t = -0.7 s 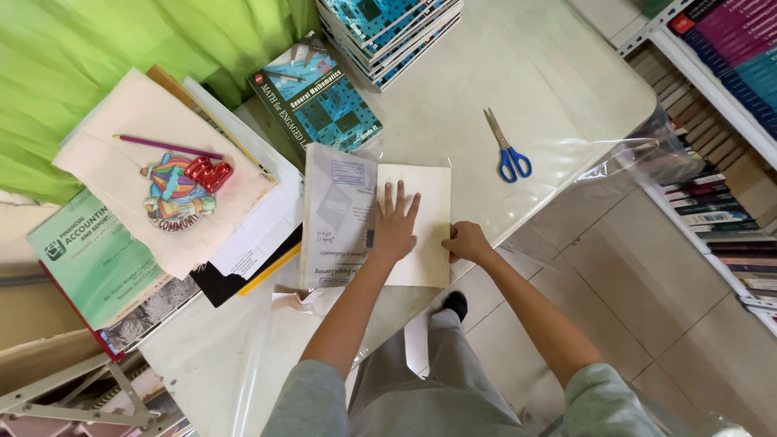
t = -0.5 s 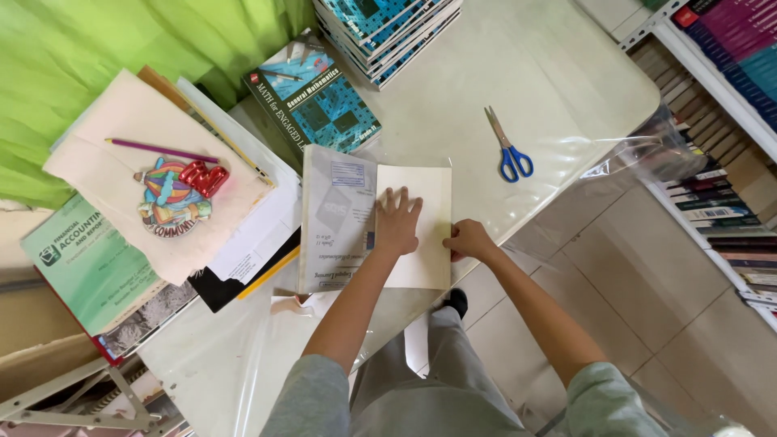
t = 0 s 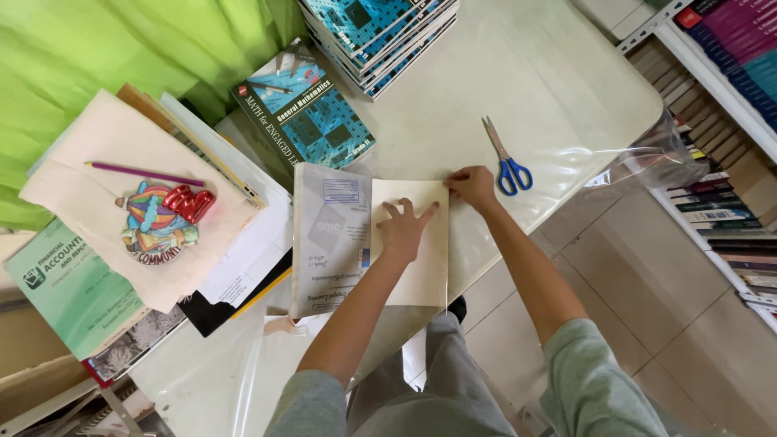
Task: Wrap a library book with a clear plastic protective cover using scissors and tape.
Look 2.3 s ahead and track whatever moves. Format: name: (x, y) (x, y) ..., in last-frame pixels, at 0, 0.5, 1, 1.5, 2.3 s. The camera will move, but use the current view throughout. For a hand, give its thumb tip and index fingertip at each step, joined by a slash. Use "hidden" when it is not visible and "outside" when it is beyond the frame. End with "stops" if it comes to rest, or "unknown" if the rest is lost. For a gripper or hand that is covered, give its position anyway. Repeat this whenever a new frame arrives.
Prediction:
left hand: (409, 251)/(435, 201) (422, 221)/(443, 184) stops
right hand: (446, 183)/(450, 182) (454, 175)/(462, 171) stops

